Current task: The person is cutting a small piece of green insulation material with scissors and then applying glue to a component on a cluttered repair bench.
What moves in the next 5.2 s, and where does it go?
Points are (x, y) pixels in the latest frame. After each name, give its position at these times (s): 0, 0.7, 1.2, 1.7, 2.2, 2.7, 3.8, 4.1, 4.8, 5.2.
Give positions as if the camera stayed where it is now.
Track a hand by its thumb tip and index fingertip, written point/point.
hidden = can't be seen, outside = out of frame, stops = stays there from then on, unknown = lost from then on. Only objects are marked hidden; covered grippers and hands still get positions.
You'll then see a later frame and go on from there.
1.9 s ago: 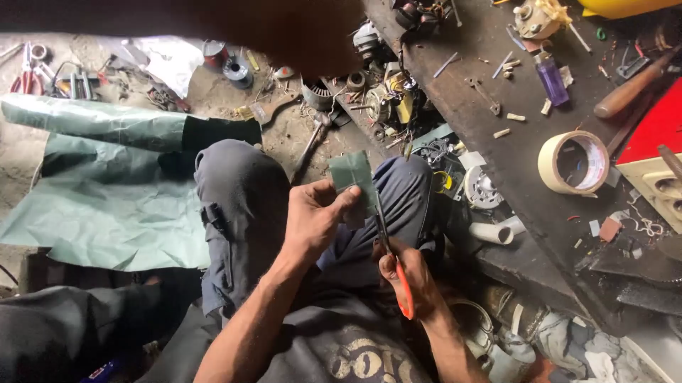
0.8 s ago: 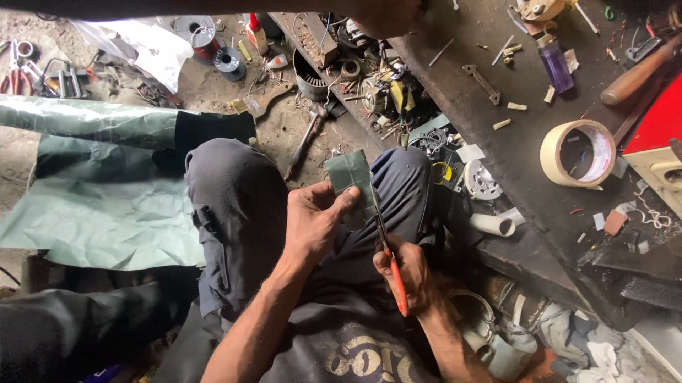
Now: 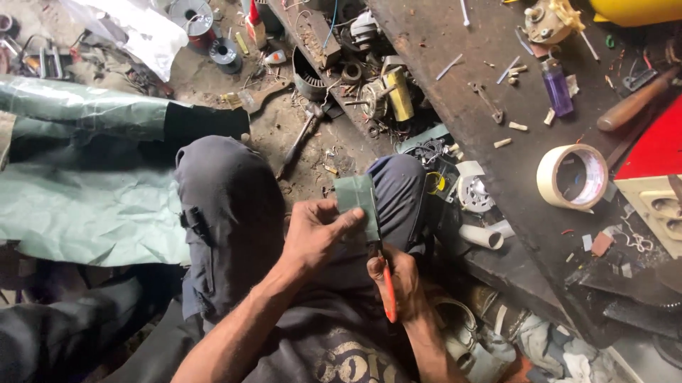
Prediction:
small green insulation piece: (357, 205) (369, 218) (353, 210) (421, 238) (460, 250) (387, 202) (331, 229) (330, 231) (308, 239) (309, 239)
orange-handled scissors: (385, 266) (391, 263) (374, 285) (366, 279) stops
slim metal bracket: (487, 102) (487, 102) (487, 102) (487, 102) (422, 142) (350, 185) (314, 222) (310, 224) (290, 237) (292, 230)
left hand: (363, 209)/(361, 222) (377, 226)/(360, 245) (350, 214)/(323, 237) (417, 240)/(407, 237) (469, 99)/(492, 84) (361, 209)/(356, 176) (321, 245)/(326, 218) (313, 245)/(320, 218) (288, 257)/(301, 227) (291, 247)/(299, 241)
right hand: (373, 257)/(376, 273) (380, 255)/(371, 265) (372, 296)/(380, 267) (442, 236)/(432, 229) (464, 246)/(455, 247) (384, 200)/(392, 189) (325, 223)/(333, 224) (324, 224)/(333, 226) (308, 222)/(308, 220) (300, 220)/(306, 221)

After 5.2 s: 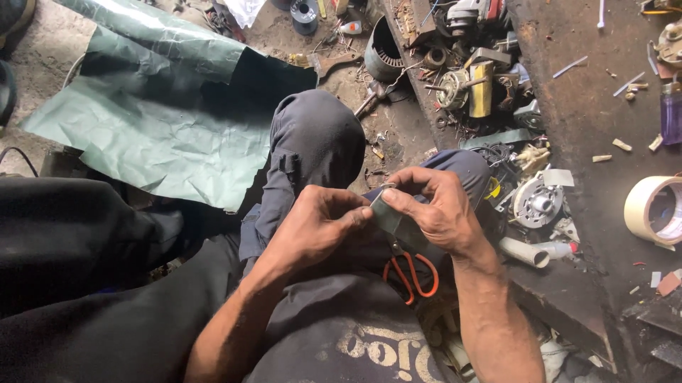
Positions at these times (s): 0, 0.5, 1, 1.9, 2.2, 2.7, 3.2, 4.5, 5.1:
small green insulation piece: (388, 212) (387, 201) (394, 203) (396, 204) (396, 206) (395, 214) (391, 217) (380, 186) (386, 188)
slim metal bracket: (376, 199) (379, 195) (382, 191) (384, 194) (384, 196) (390, 205) (384, 204) (304, 135) (304, 135)
left hand: (371, 214)/(376, 211) (377, 207)/(379, 203) (387, 207)/(394, 209) (389, 212)/(394, 212) (383, 212)/(389, 212) (380, 219)/(387, 214) (383, 214)/(388, 211) (366, 202)/(355, 183) (394, 199)/(395, 203)
right hand: (384, 191)/(386, 193) (399, 202)/(404, 203) (393, 194)/(397, 200) (395, 195)/(401, 199) (391, 201)/(397, 206) (396, 202)/(398, 202) (384, 200)/(387, 203) (391, 197)/(394, 201) (406, 291)/(411, 274)

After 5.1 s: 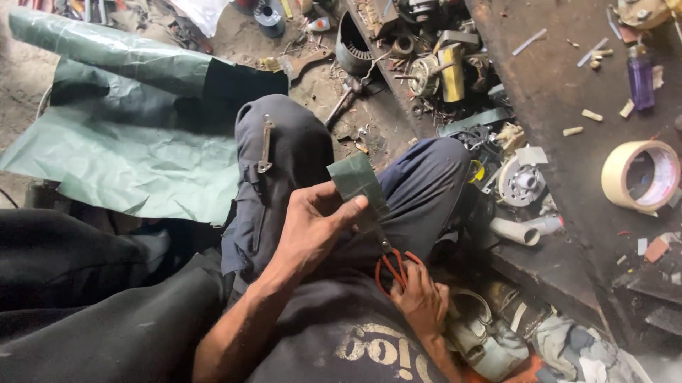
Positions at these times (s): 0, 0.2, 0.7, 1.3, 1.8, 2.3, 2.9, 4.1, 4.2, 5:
small green insulation piece: (358, 187) (357, 185) (357, 188) (358, 187) (357, 187) (362, 194) (366, 198) (381, 226) (381, 226) (386, 234)
orange-handled scissors: (394, 263) (410, 270) (404, 274) (403, 268) (402, 267) (405, 272) (403, 272) (410, 281) (409, 280) (410, 273)
left hand: (366, 198)/(370, 201) (364, 191)/(372, 204) (364, 193)/(362, 210) (364, 191)/(365, 207) (363, 192)/(367, 204) (368, 199)/(375, 211) (373, 206)/(377, 222) (379, 207)/(366, 231) (378, 208)/(366, 230) (385, 219)/(372, 240)
right hand: (402, 284)/(405, 267) (394, 274)/(404, 269) (396, 273)/(384, 284) (398, 271)/(398, 287) (392, 271)/(402, 287) (388, 271)/(397, 281) (386, 265)/(396, 284) (391, 268)/(392, 281) (392, 270)/(398, 286) (399, 267)/(378, 264)

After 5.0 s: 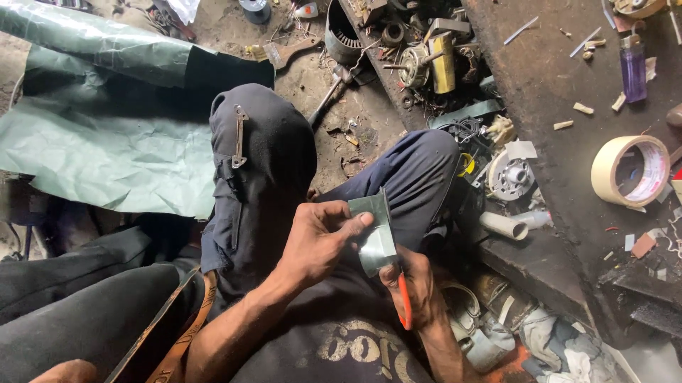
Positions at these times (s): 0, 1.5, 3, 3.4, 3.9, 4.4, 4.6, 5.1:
small green insulation piece: (373, 232) (333, 209) (235, 172) (237, 170) (239, 174) (249, 184) (261, 186) (591, 61)
orange-handled scissors: (399, 270) (380, 259) stops
slim metal bracket: (240, 137) (240, 137) (255, 160) (255, 161) (255, 164) (259, 175) (260, 185) (270, 152)
left hand: (372, 216)/(359, 238) (326, 221)/(315, 200) (247, 186)/(251, 175) (247, 187)/(252, 178) (244, 184)/(252, 180) (245, 188)/(252, 186) (253, 197)/(257, 191) (260, 172)/(265, 171)
right hand: (386, 265)/(366, 261) (355, 214)/(352, 203) (257, 166)/(269, 170) (257, 165)/(271, 169) (259, 168)/(272, 174) (263, 167)/(271, 167) (272, 171)/(276, 168) (585, 54)/(600, 37)

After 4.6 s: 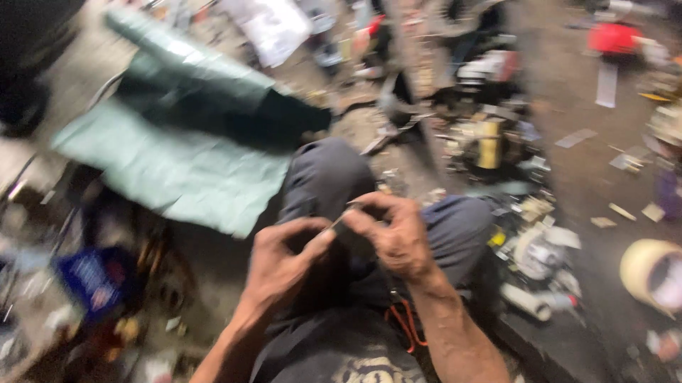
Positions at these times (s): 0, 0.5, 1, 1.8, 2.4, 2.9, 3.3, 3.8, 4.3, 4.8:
small green insulation piece: (354, 226) (638, 179) (680, 157) stops
slim metal bracket: (338, 221) (357, 196) (329, 182) (273, 185) (291, 176) (310, 166) (328, 157) (407, 210) stops
white glue bottle: hidden hidden outside outside outside outside (429, 146) (465, 235) (458, 230) (459, 232)
left hand: (333, 232)/(334, 226) (341, 211)/(341, 210) (316, 203)/(317, 198) (270, 200)/(286, 216) unknown
right hand: (347, 211)/(348, 208) (634, 168)/(649, 159) (496, 167)/(498, 160) outside outside outside (414, 154)/(416, 146) (451, 236)/(463, 228) (441, 233)/(452, 224) (442, 234)/(452, 228)

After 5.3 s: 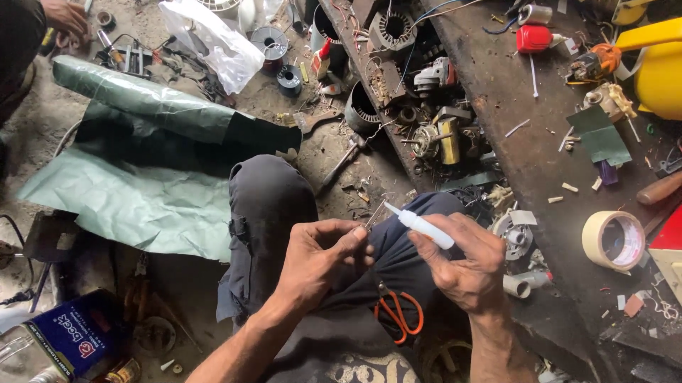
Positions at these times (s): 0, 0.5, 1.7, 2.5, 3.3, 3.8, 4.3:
small green insulation piece: (599, 135) (599, 135) (599, 135) (603, 122) (415, 246) (387, 246) (385, 247)
slim metal bracket: (375, 214) (373, 211) (357, 195) (370, 198) (377, 224) (377, 233) (377, 232)
white glue bottle: (423, 228) (407, 244) (526, 117) (527, 91) stops
left hand: (370, 234)/(375, 232) (363, 228)/(368, 231) (347, 210)/(350, 210) (360, 214)/(361, 215) (374, 239)/(374, 236) (374, 253)/(375, 247) (368, 249)/(370, 248)
right hand: (409, 232)/(417, 223) (396, 248)/(401, 237) (513, 119)/(529, 114) (608, 125)/(634, 113) (416, 240)/(429, 214) (390, 240)/(397, 237) (390, 237)/(396, 237)

